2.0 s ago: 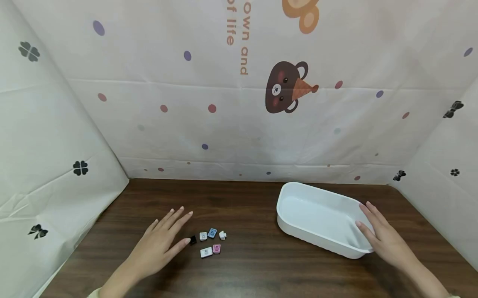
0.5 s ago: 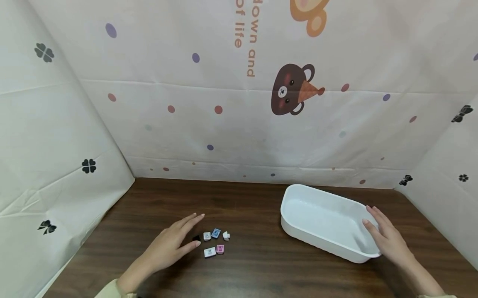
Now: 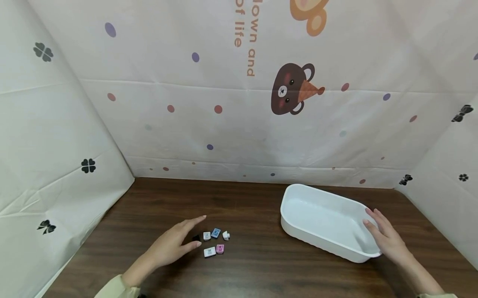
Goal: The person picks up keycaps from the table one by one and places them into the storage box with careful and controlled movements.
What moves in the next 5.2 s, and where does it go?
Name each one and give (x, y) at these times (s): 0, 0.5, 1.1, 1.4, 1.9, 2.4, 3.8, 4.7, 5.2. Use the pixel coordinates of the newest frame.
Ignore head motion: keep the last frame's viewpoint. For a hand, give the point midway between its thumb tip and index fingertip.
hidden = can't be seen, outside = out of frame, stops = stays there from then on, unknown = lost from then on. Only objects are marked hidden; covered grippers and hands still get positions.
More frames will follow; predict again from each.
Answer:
black keycap: (196, 239) (196, 239) (196, 239) (196, 241) (199, 237) (211, 232) (263, 217) (287, 208) (300, 206)
left hand: (204, 232) (204, 234) (201, 239) (199, 245) (201, 242) (214, 236) (267, 221) (291, 211) (304, 208)

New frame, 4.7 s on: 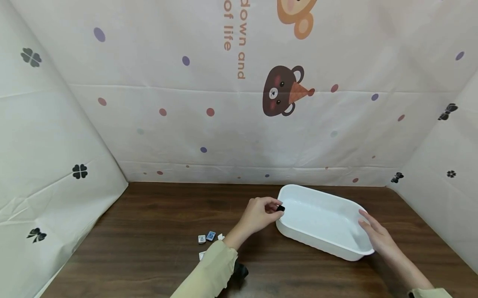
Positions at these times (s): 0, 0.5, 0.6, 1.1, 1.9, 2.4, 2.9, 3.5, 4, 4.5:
black keycap: (281, 209) (293, 206) (296, 204) (304, 203) (307, 213) (303, 225) stops
left hand: (285, 211) (298, 208) (301, 208) (310, 206) (312, 216) (312, 214) (307, 208) (297, 204) (283, 205) (265, 207)

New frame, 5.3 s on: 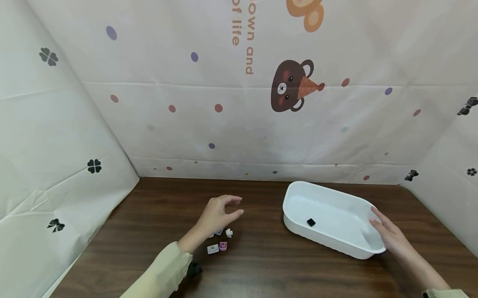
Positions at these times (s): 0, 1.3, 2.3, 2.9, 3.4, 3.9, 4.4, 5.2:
white square keycap: (210, 233) (210, 233) (209, 233) (218, 227) (233, 220) (246, 215) (264, 208) (287, 205)
left hand: (244, 208) (214, 229) (211, 237) (221, 231) (236, 223) (249, 218) (268, 210) (292, 206)

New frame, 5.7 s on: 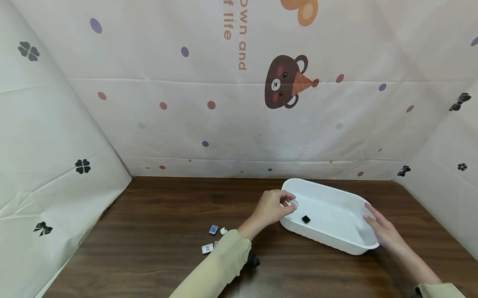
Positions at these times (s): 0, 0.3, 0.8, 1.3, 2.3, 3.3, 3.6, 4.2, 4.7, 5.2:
white square keycap: (294, 203) (298, 203) (307, 201) (315, 201) hidden (313, 219) stops
left hand: (298, 204) (303, 204) (312, 202) (321, 202) (318, 213) (315, 206) (313, 205) (300, 204) (286, 208) (269, 211)

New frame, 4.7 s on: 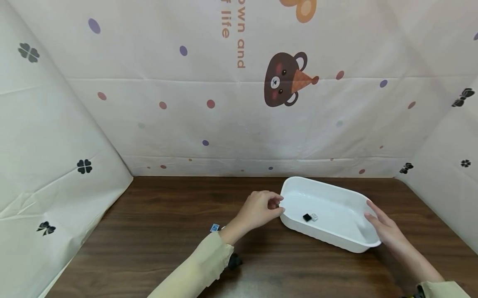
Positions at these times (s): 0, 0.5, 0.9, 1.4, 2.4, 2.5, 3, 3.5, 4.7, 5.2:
small white keycap: hidden hidden hidden (225, 232) (225, 232) (225, 232) (226, 231) (226, 229) (238, 215) (249, 208)
left hand: (286, 206) (269, 209) (255, 209) (242, 213) (231, 222) (231, 225) (229, 231) (229, 232) (243, 216) (253, 209)

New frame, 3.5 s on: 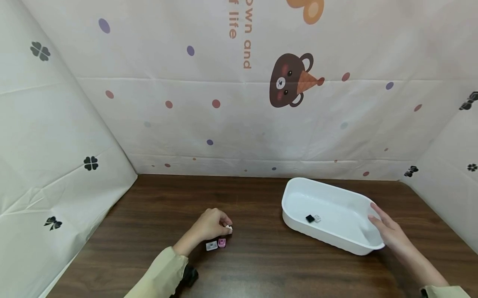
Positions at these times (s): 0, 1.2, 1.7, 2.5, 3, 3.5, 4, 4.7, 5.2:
small white keycap: (229, 228) (242, 214) (252, 207) (267, 202) (277, 200) (289, 200) (301, 199) (312, 205) (320, 207)
left hand: (232, 231) (246, 215) (256, 209) (270, 203) (282, 200) (294, 200) (307, 201) (318, 206) (327, 208)

